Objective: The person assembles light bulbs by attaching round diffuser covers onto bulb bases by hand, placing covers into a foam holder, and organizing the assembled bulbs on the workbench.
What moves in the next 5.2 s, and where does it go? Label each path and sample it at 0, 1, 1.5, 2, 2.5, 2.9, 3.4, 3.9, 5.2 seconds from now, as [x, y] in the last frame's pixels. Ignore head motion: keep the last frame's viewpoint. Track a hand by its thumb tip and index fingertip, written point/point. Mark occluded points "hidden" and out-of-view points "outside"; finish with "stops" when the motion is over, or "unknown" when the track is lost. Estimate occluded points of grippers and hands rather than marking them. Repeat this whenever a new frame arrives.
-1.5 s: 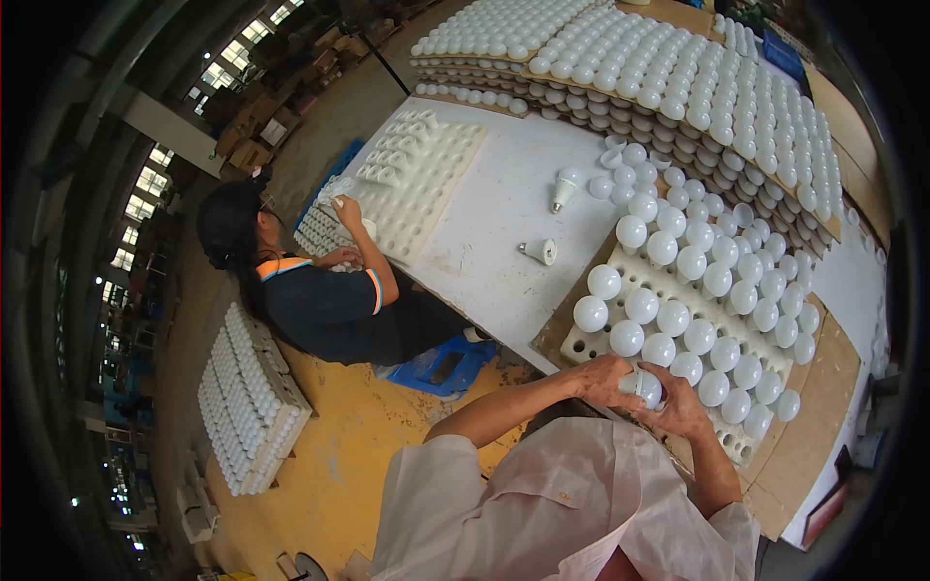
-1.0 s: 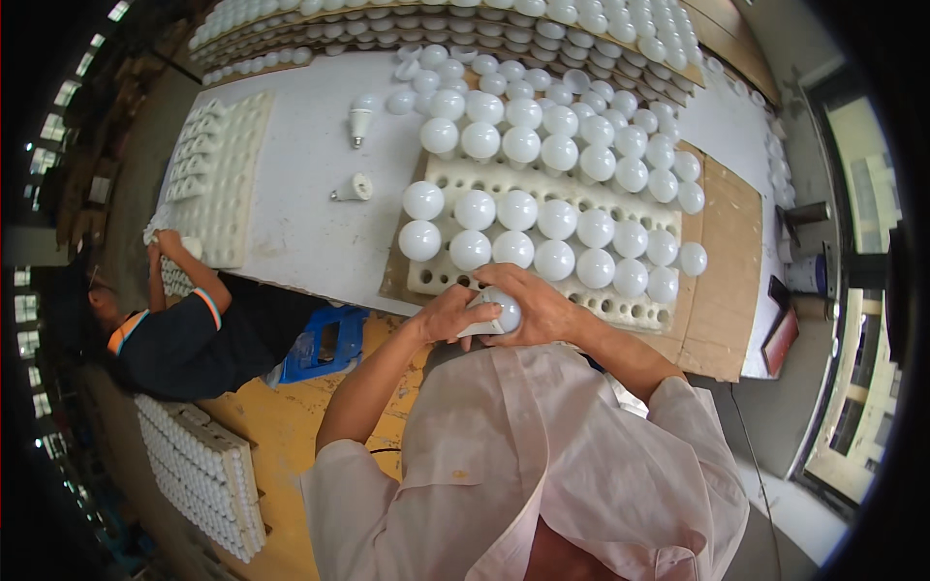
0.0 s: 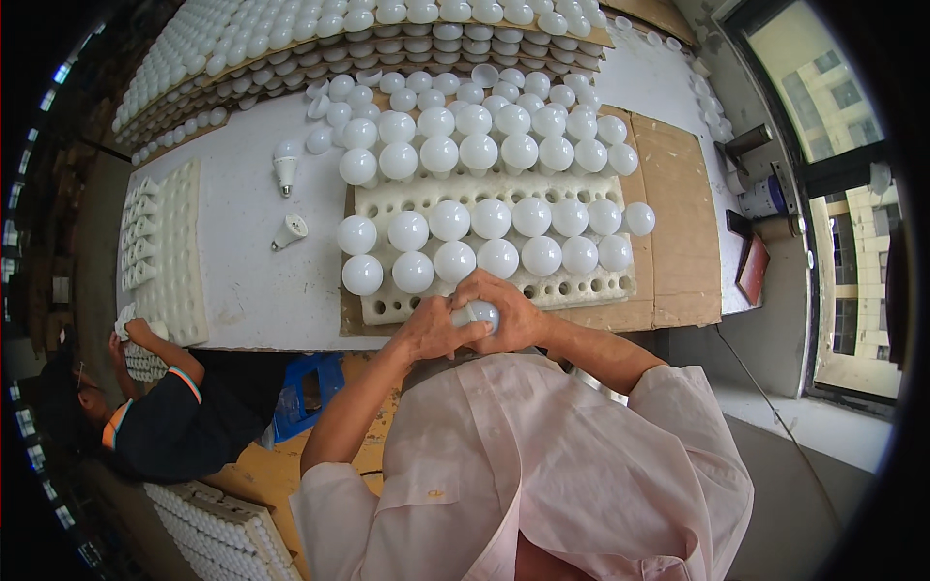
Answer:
white LED bulb: [475, 317] [662, 280] [642, 252] stops
round white diffuser cover: hidden hidden hidden [582, 111] [573, 94] [627, 103] [679, 245] [484, 180] [443, 324]
white bulb base: [291, 231] [291, 231] [291, 231] [291, 231] [291, 231] [291, 231] [297, 256] [288, 276] [405, 339]
left hand: [485, 331]/[465, 331] [547, 330]/[548, 314] [461, 343]/[461, 335] [424, 383]/[420, 386] [414, 379]/[411, 383] [329, 355]/[318, 351] [298, 269]/[292, 246] [291, 270]/[295, 260] [431, 355]/[424, 336]
right hand: [475, 339]/[460, 291] [642, 284]/[680, 268] [649, 197]/[656, 177] [578, 125]/[589, 101] [563, 91]/[578, 104] [620, 102]/[620, 101] [687, 246]/[683, 227] [485, 209]/[485, 156] [447, 357]/[418, 296]

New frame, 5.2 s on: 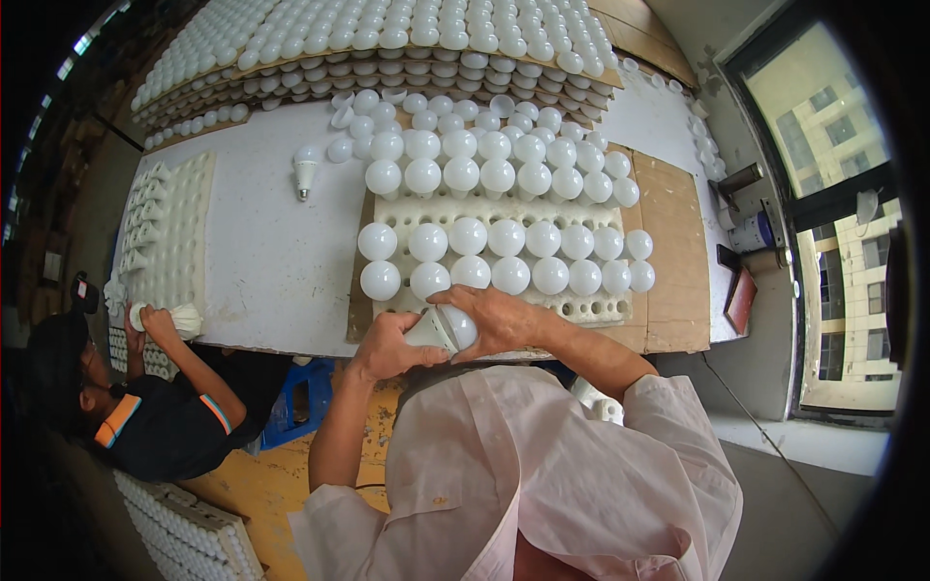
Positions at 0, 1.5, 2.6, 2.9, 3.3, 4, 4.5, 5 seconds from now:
round white diffuser cover: [456, 327] [457, 333] [458, 311] [665, 314] [639, 309] stops
white bulb base: [427, 333] [435, 352] [454, 329] [646, 305] hidden hidden hidden hidden
left hand: [444, 355]/[436, 338] [467, 347]/[435, 348] [414, 316]/[434, 323] [427, 327]/[433, 325] [371, 344]/[358, 332] [388, 338]/[371, 322] [378, 344]/[363, 323] [340, 384]/[329, 371]
right hand: [459, 359]/[435, 298] [454, 355]/[432, 334] [463, 339]/[468, 278] [636, 315]/[673, 304] [617, 339]/[651, 309] [605, 330]/[614, 315] [621, 332]/[622, 311] [605, 196]/[604, 163]

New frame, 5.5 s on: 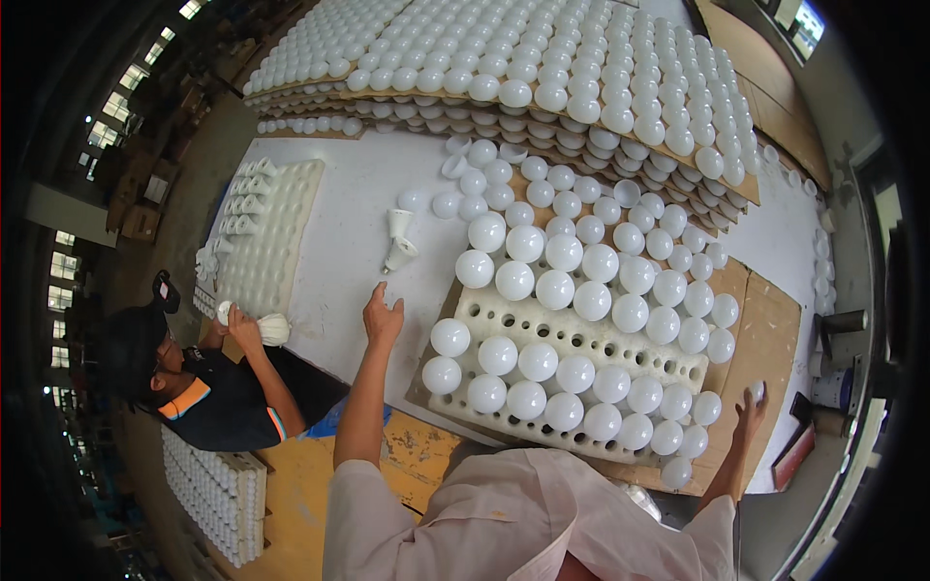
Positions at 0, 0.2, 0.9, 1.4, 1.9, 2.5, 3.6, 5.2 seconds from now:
round white diffuser cover: [757, 392] [731, 473] [630, 434] [531, 439] [544, 454] [517, 472] [556, 465] [652, 471]
white bulb base: [398, 254] [398, 254] [373, 320] [462, 449] [497, 460] [492, 466] [528, 473] hidden
left hand: [402, 302]/[385, 285] [412, 270]/[392, 250] [392, 323]/[395, 304] [467, 463]/[484, 443] [496, 473]/[508, 452] [496, 483]/[503, 455] [542, 467]/[542, 464] [406, 315]/[396, 297]
right hand: [747, 396]/[760, 384] [742, 473]/[741, 463] [612, 468]/[646, 412] [522, 473]/[535, 397] [524, 482]/[544, 414] [507, 485]/[505, 440] [531, 473]/[592, 427] [606, 478]/[616, 471]

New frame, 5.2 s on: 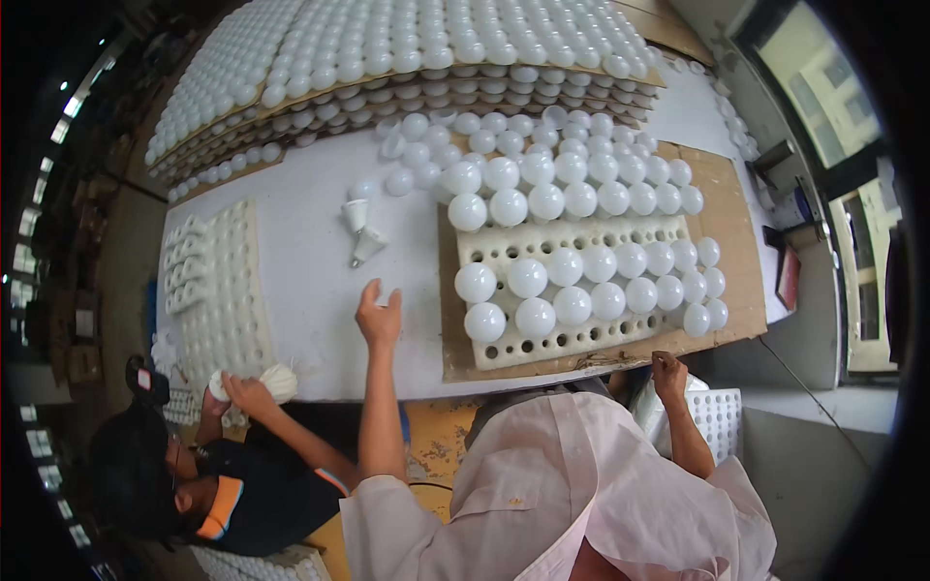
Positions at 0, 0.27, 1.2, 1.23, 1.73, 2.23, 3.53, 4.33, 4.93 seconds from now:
round white diffuser cover: hidden hidden [638, 155] [633, 154] [697, 168] [700, 173] [521, 383] [519, 420] [518, 433]
white bulb base: [366, 245] [367, 249] [415, 384] [418, 390] [425, 377] [410, 416] [486, 442] [500, 451] [499, 451]
left hand: [403, 300]/[384, 290] [371, 272]/[344, 254] [426, 382]/[391, 379] [428, 386]/[399, 383] [428, 372]/[423, 366] [423, 408]/[416, 396] [503, 459]/[498, 418] [517, 462]/[508, 435] [525, 455]/[508, 435]
right hand: [652, 361]/[656, 350] [685, 366]/[689, 357] [646, 161]/[633, 137] [644, 160]/[632, 137] [703, 168]/[697, 160] [705, 174]/[693, 168] [540, 419]/[500, 366] [528, 457]/[494, 410] [516, 456]/[489, 431]

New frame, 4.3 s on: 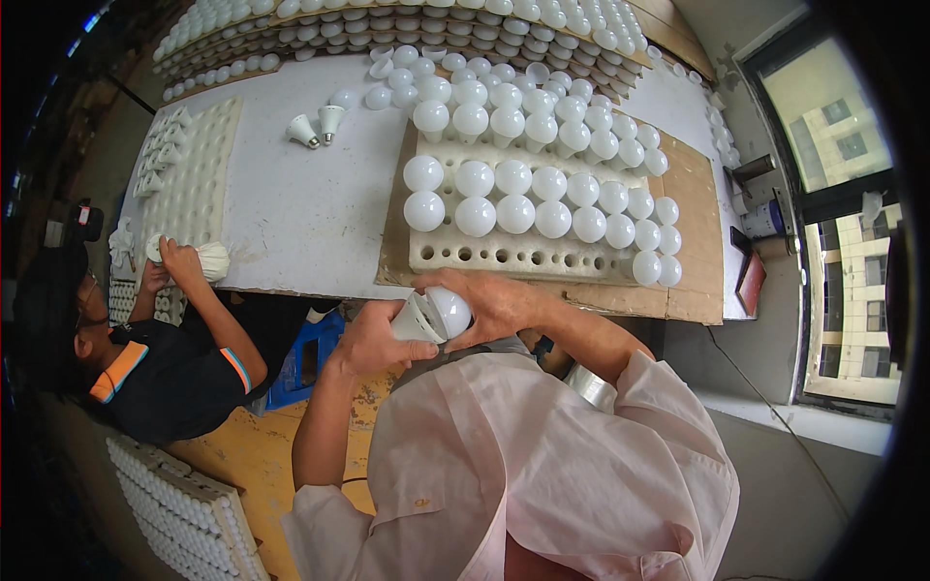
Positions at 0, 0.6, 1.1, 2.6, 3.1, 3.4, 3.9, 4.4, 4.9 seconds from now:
round white diffuser cover: [446, 312] [443, 331] [469, 327] [622, 265] stops
white bulb base: [416, 321] [417, 324] [443, 317] hidden hidden hidden hidden hidden hidden
round white diffuser cover: hidden hidden hidden [610, 135] [659, 118] [667, 152] [561, 188] [518, 249] [470, 298]
white bulb base: [330, 122] [330, 122] [330, 122] [330, 122] [331, 129] [368, 109] [482, 204] [460, 272] [435, 301]
left hand: [434, 349]/[431, 324] [444, 342]/[431, 329] [465, 319]/[457, 322] [329, 155]/[313, 150] [336, 145]/[317, 143] [375, 123]/[359, 120] [474, 239]/[488, 219] [460, 305]/[478, 279] [446, 329]/[450, 312]
right hand: [448, 351]/[419, 284] [436, 352]/[410, 306] [451, 337]/[443, 304] [620, 145]/[610, 122] [657, 120]/[657, 108] [671, 151]/[669, 137] [575, 211]/[548, 166] [530, 279]/[499, 220] [464, 340]/[450, 264]

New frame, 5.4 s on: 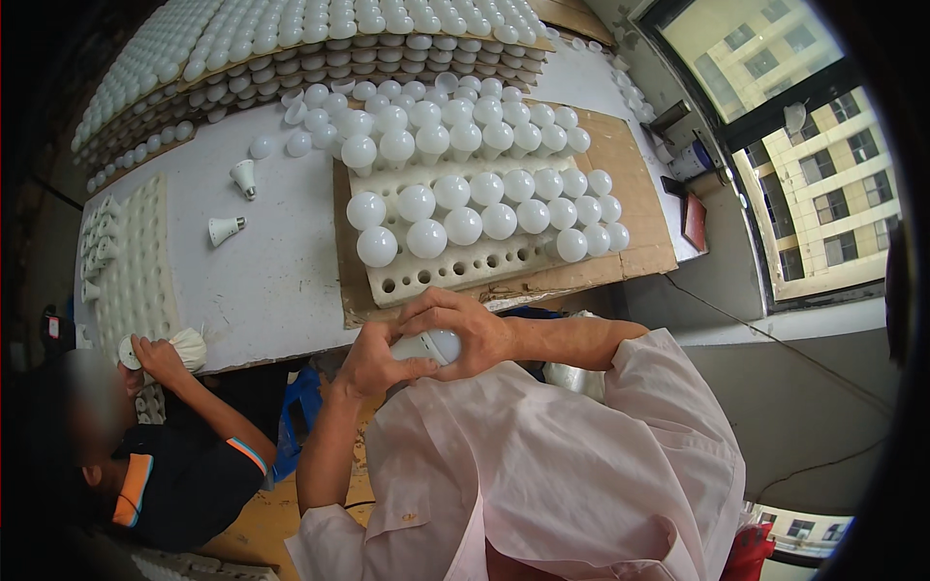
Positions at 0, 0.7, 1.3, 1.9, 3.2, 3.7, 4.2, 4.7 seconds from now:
round white diffuser cover: [442, 346] [535, 265] hidden hidden [539, 246] stops
white bulb base: [413, 347] [511, 266] hidden hidden hidden hidden hidden hidden
round white diffuser cover: hidden hidden hidden [506, 120] [462, 194] [458, 227] [450, 243] [435, 304]
white bulb base: [224, 229] [224, 229] [224, 229] [223, 215] [418, 244] [413, 270] [408, 281] [408, 312]
left hand: [435, 365]/[433, 345] [446, 298]/[451, 299] [375, 231]/[376, 224] [240, 207]/[223, 218] [438, 260]/[433, 236] [429, 289]/[431, 271] [422, 298]/[422, 282] [429, 329]/[422, 319]
right hand: [428, 367]/[411, 332] [514, 293]/[520, 257] [553, 139]/[555, 124] [516, 132]/[500, 114] [478, 214]/[441, 173] [469, 254]/[436, 203] [450, 285]/[427, 221] [437, 338]/[401, 280]

